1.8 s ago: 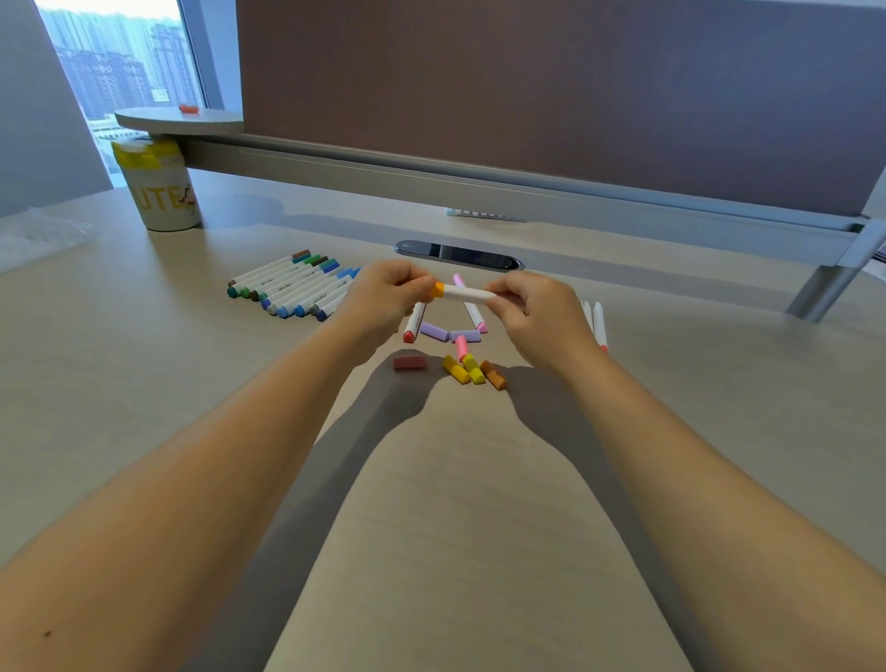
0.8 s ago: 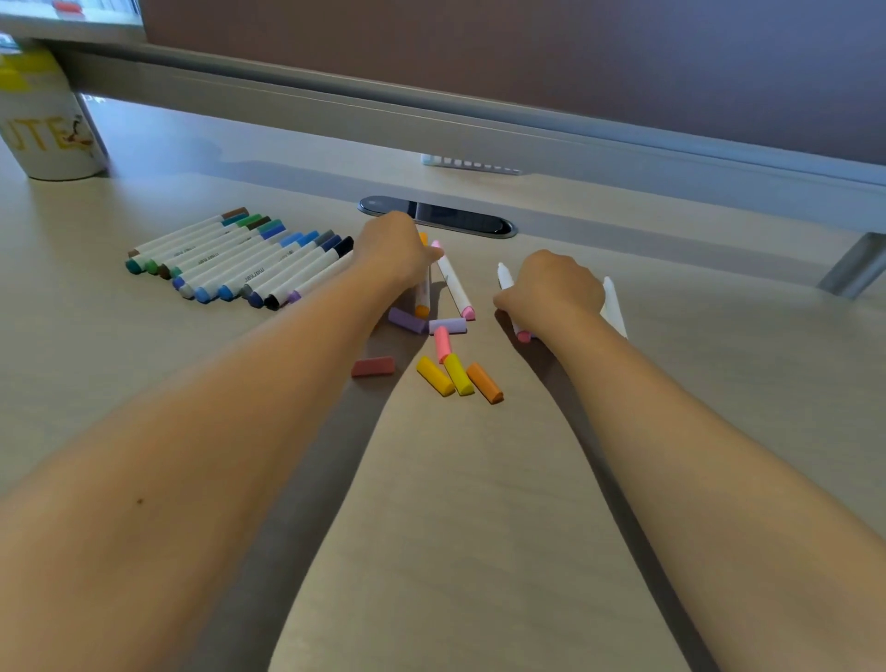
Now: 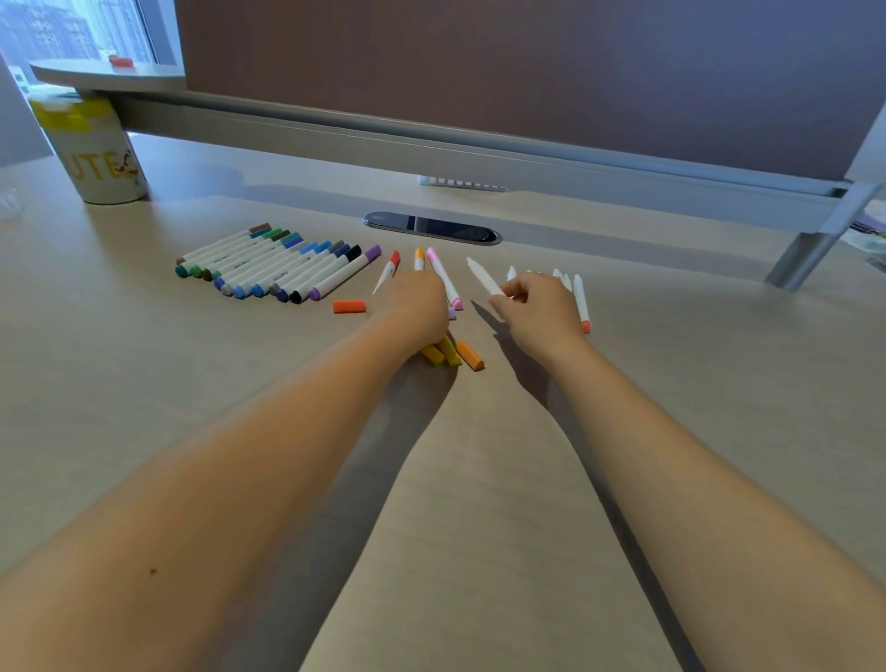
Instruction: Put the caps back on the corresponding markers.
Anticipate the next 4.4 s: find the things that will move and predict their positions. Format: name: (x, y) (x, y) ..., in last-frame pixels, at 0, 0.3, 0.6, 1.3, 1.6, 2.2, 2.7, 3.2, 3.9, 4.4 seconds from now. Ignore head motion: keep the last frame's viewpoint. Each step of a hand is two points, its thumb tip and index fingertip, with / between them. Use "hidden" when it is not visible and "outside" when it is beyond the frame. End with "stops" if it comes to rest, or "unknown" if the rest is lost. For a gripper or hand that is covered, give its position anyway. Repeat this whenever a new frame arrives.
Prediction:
white marker with bright pink end: (487, 281) (474, 281) (451, 284) (448, 231) (455, 271) (498, 294) stops
bright pink marker cap: (425, 295) (422, 283) (412, 288) (414, 191) (444, 215) (488, 265) stops
white marker with pale lavender end: (512, 300) (512, 300) (512, 300) (512, 300) (512, 300) (497, 276) (508, 273) (482, 272) (458, 277) (479, 284)
pale lavender marker cap: (439, 314) (439, 314) (439, 314) (439, 314) (439, 314) (439, 314) (440, 318) (426, 273) (432, 272) (450, 233)
left hand: (456, 302)/(421, 298) (413, 289)/(409, 273) (412, 286)/(408, 274) (444, 210)/(445, 222) (456, 225)/(451, 246) (463, 252)/(454, 251) (455, 307)/(435, 305) (443, 266)/(433, 276) (427, 257)/(435, 265) (468, 241)/(461, 252)
right hand: (496, 288)/(497, 288) (496, 278)/(489, 269) (475, 274)/(468, 264) (464, 238)/(462, 242) (521, 260)/(520, 280) (511, 289)/(517, 289) (517, 281)/(498, 279) (517, 276)/(498, 259) (475, 271)/(477, 273) (535, 258)/(528, 257)

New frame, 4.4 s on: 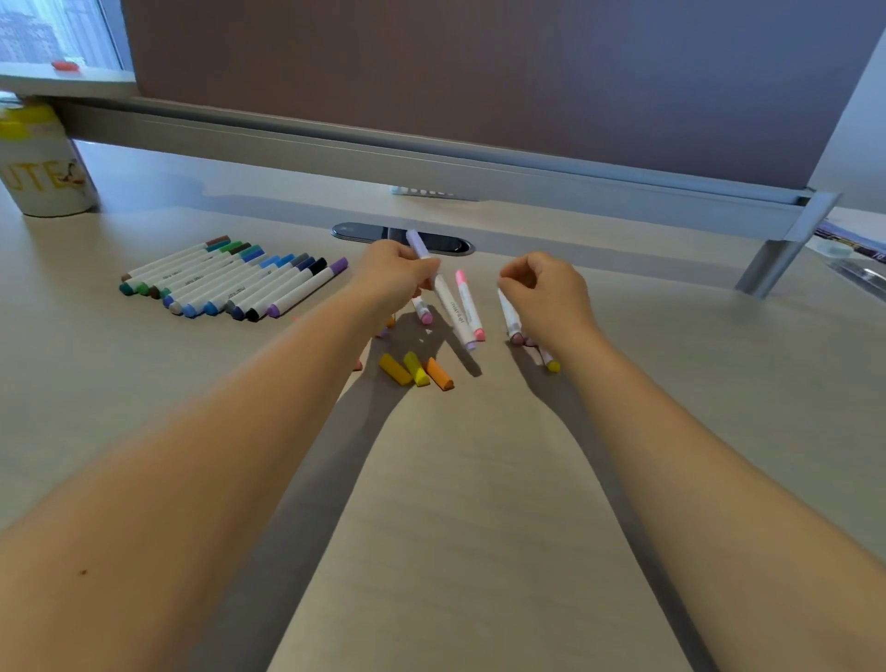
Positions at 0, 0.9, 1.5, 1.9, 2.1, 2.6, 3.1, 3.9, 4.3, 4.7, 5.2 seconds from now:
white marker with pale lavender end: (447, 298) (457, 316) stops
pale lavender marker cap: (417, 244) (448, 281) stops
white marker with dusty red end: (511, 316) (493, 285) (404, 308) (376, 323) (376, 322) (405, 291) (438, 314) (444, 349) stops
dusty red marker cap: (357, 366) (357, 366) (343, 336) (340, 325) (345, 318) (380, 271) (427, 298) hidden hidden hidden hidden
white marker with red-orange end: (560, 316) (560, 316) (560, 316) (560, 316) (560, 316) (560, 316) (560, 316) (556, 291) (554, 281) (510, 287) (483, 298)
red-orange marker cap: hidden hidden hidden hidden hidden (325, 327) (325, 304) (485, 284) (463, 286) (440, 285) (421, 288)
left hand: (436, 252)/(430, 263) (397, 303)/(401, 293) (343, 334)/(348, 329) (339, 326)/(347, 315) (350, 313)/(356, 307) (337, 296)/(324, 257) (322, 305)/(313, 285) (490, 278)/(483, 271) (467, 278)/(462, 272) (445, 281)/(443, 271) (416, 270)/(418, 279)
right hand: (506, 269)/(499, 268) (493, 297)/(497, 305) (439, 301)/(419, 295) (414, 304)/(390, 288) (395, 309)/(399, 305) (423, 293)/(423, 299) (456, 323)/(465, 311) (567, 308)/(578, 323) (570, 292)/(565, 298) (539, 290)/(520, 289) (509, 298)/(498, 292)

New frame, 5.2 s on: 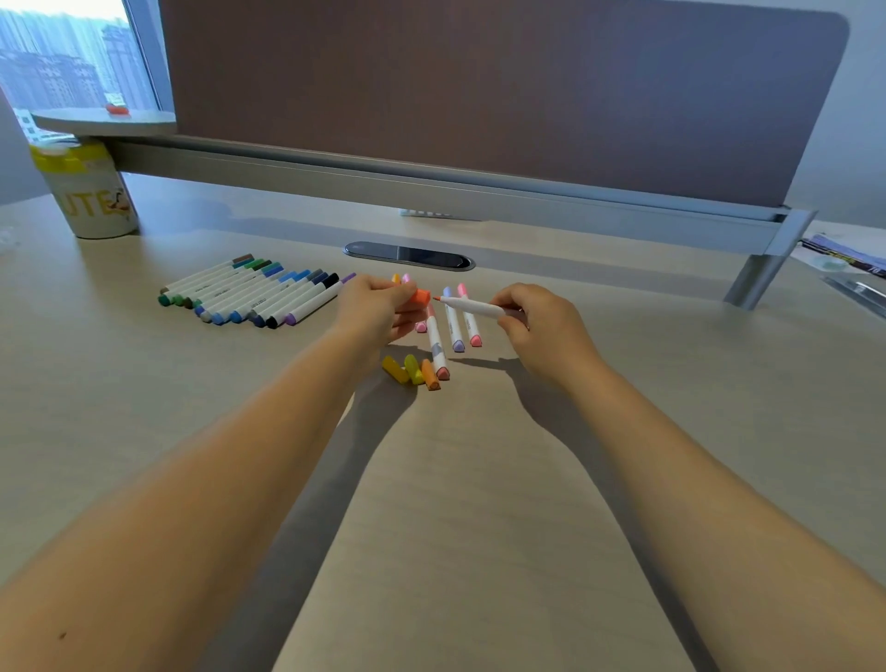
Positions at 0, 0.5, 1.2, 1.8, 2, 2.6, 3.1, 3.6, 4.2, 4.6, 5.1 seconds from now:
white marker with red-orange end: (473, 306) (461, 299) (495, 322) (489, 344) stops
red-orange marker cap: (419, 298) (436, 293) (481, 313) stops
white marker with golden yellow end: (532, 345) (532, 345) (532, 345) (532, 345) (532, 345) (532, 345) (532, 345) (536, 307) (490, 315) (480, 310) (523, 316)
golden yellow marker cap: (396, 370) (396, 370) (401, 373) (427, 312) (450, 308) (418, 302) (448, 313) (447, 303) (443, 307) (445, 305) (494, 302)
white marker with lime yellow end: (544, 327) (544, 327) (544, 327) (544, 327) (538, 318) (526, 276) (547, 332) hidden hidden hidden hidden
left hand: (416, 282)/(418, 290) (426, 275)/(424, 286) (405, 361)/(407, 353) (426, 309)/(430, 304) (449, 300)/(450, 301) (420, 295)/(422, 283) (452, 308)/(453, 309) (439, 297)/(439, 302) (432, 297)/(433, 297) (434, 295)/(434, 297) (435, 352)/(410, 356)
right hand: (497, 306)/(489, 301) (473, 290)/(469, 294) (503, 326)/(509, 315) (568, 331)/(558, 333) (544, 331)/(551, 347) (540, 307)/(534, 284) (556, 332)/(568, 360) (553, 316)/(557, 322) (529, 310)/(522, 310) (501, 296)/(498, 305) (535, 332)/(544, 315)

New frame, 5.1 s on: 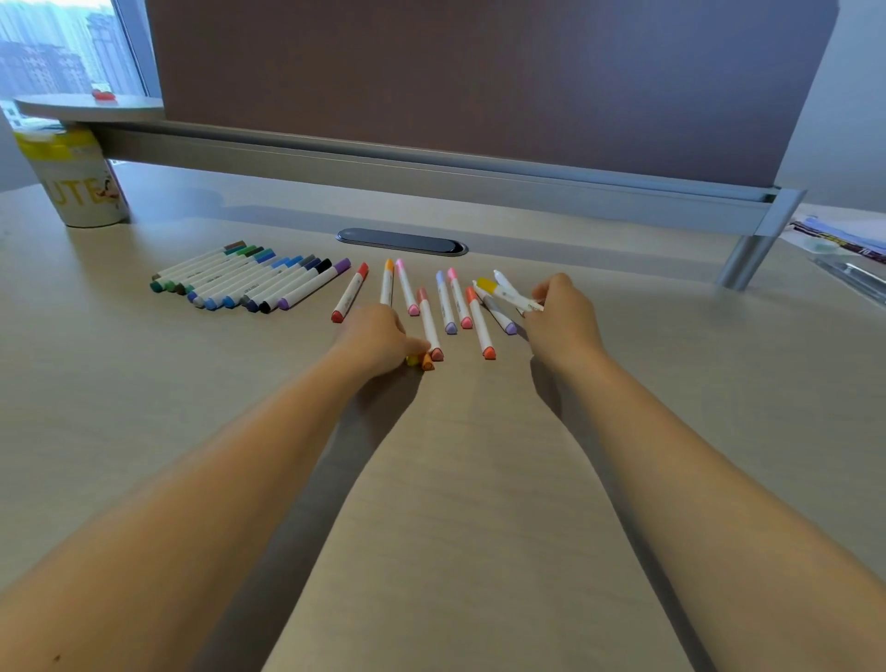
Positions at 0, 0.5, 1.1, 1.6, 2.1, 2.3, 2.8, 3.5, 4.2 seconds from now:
white marker with golden yellow end: (514, 298) (504, 315) (499, 332) stops
white marker with lime yellow end: hidden hidden (543, 321) (500, 294) (488, 297) (503, 294) (554, 295) hidden hidden
lime yellow marker cap: (413, 360) (414, 372) (424, 306) (441, 295) (457, 295) (474, 290) (539, 274) (515, 281) (515, 281)
white marker with light purple end: (500, 316) (500, 316) (500, 316) (500, 316) (500, 316) (500, 316) (500, 316) (491, 292) (463, 266)
light purple marker cap: hidden (362, 312) (362, 312) (362, 312) (362, 312) (362, 312) hidden hidden (377, 321)
left hand: (427, 334)/(403, 339) (430, 354)/(389, 343) (423, 306)/(418, 307) (438, 295)/(439, 292) (447, 282)/(453, 282) (464, 273)/(468, 273) (437, 277)/(436, 273) (392, 281)/(393, 270) (382, 308)/(384, 299)
right hand: (526, 312)/(535, 296) (518, 319)/(522, 317) (563, 335)/(562, 338) (536, 296)/(523, 287) (505, 286)/(500, 287) (518, 285)/(514, 293) (569, 311)/(555, 311) (508, 302)/(516, 299) (477, 288)/(474, 304)

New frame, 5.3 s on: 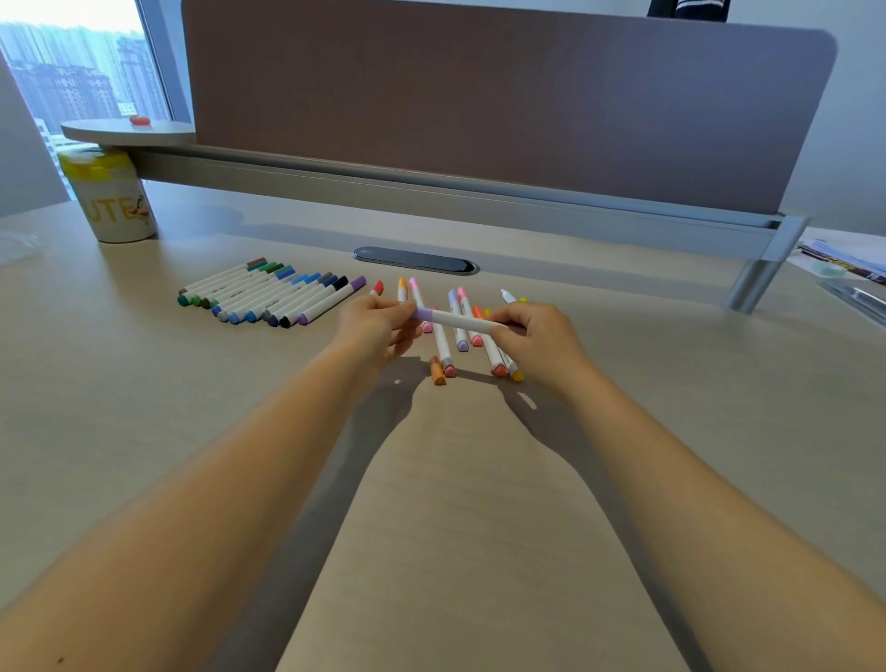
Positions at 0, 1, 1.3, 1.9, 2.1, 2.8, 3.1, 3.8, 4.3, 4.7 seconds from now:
white marker with light purple end: (462, 321) (520, 329) (517, 347) stops
light purple marker cap: (424, 314) (506, 316) stops
white marker with ochre end: (508, 296) (508, 296) (508, 296) (513, 300) (506, 288) (471, 302) (463, 315) (524, 297) (511, 320) (525, 335)
ochre marker cap: (438, 370) (440, 380) (425, 367) (432, 303) (420, 284) (415, 297) (423, 302) (494, 276) (503, 308) (505, 308)
left hand: (416, 303)/(416, 306) (441, 357)/(412, 355) (422, 339)/(406, 339) (428, 282)/(427, 275) (426, 279)/(426, 267) (409, 292)/(418, 287) (417, 282)/(422, 292) (448, 285)/(446, 279) (414, 308)/(417, 307) (236, 317)/(248, 317)
right hand: (490, 314)/(477, 315) (536, 334)/(537, 333) (551, 327)/(543, 335) (531, 312)/(535, 312) (533, 306)/(532, 304) (509, 301)/(502, 293) (488, 310)/(481, 317) (536, 305)/(536, 298) (522, 318)/(517, 332) (356, 314)/(358, 322)

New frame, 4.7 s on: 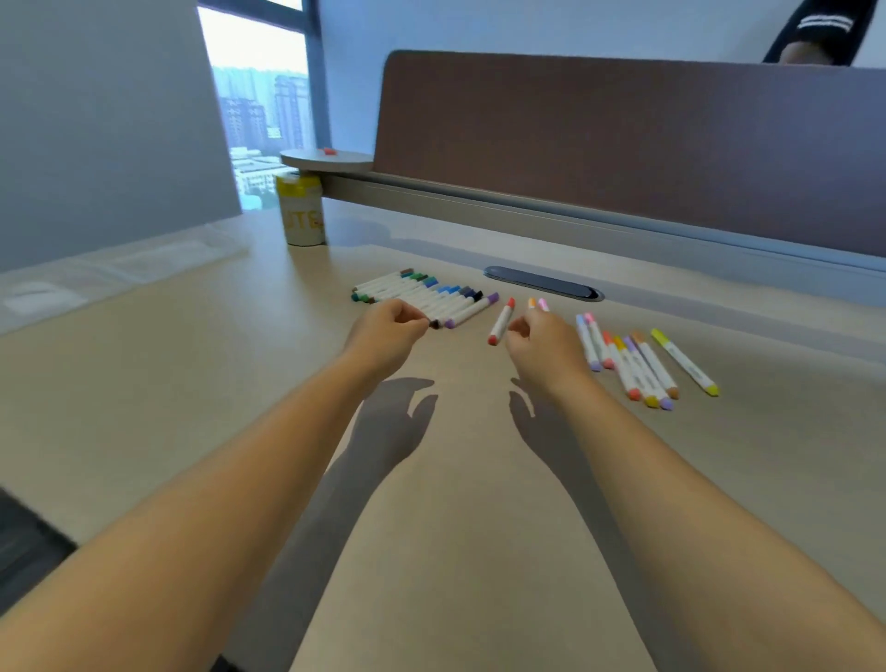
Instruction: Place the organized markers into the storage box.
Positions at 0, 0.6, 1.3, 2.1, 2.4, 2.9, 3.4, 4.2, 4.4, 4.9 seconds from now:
clear plastic storage box: (118, 272) (118, 272) (118, 284) (316, 266) (381, 341) (433, 360) stops
white marker with black cap: (457, 308) (457, 308) (457, 308) (457, 308) (457, 308) (457, 308) (457, 308) (482, 307) (480, 284) (400, 309)
left hand: (423, 315)/(427, 315) (71, 310)/(76, 299) (37, 297)/(55, 304) (223, 272)/(243, 276) (292, 333)/(310, 340) (328, 352)/(332, 361) (379, 311)/(387, 313) (470, 308)/(464, 312) (465, 293)/(457, 292) (367, 267)/(374, 270)
right hand: (513, 324)/(509, 332) (208, 303)/(211, 294) (162, 275)/(167, 276) (331, 298)/(324, 296) (397, 371)/(399, 377) (465, 413)/(456, 405) (477, 347)/(468, 354) (535, 330)/(526, 337) (511, 284)/(525, 287) (415, 271)/(435, 268)

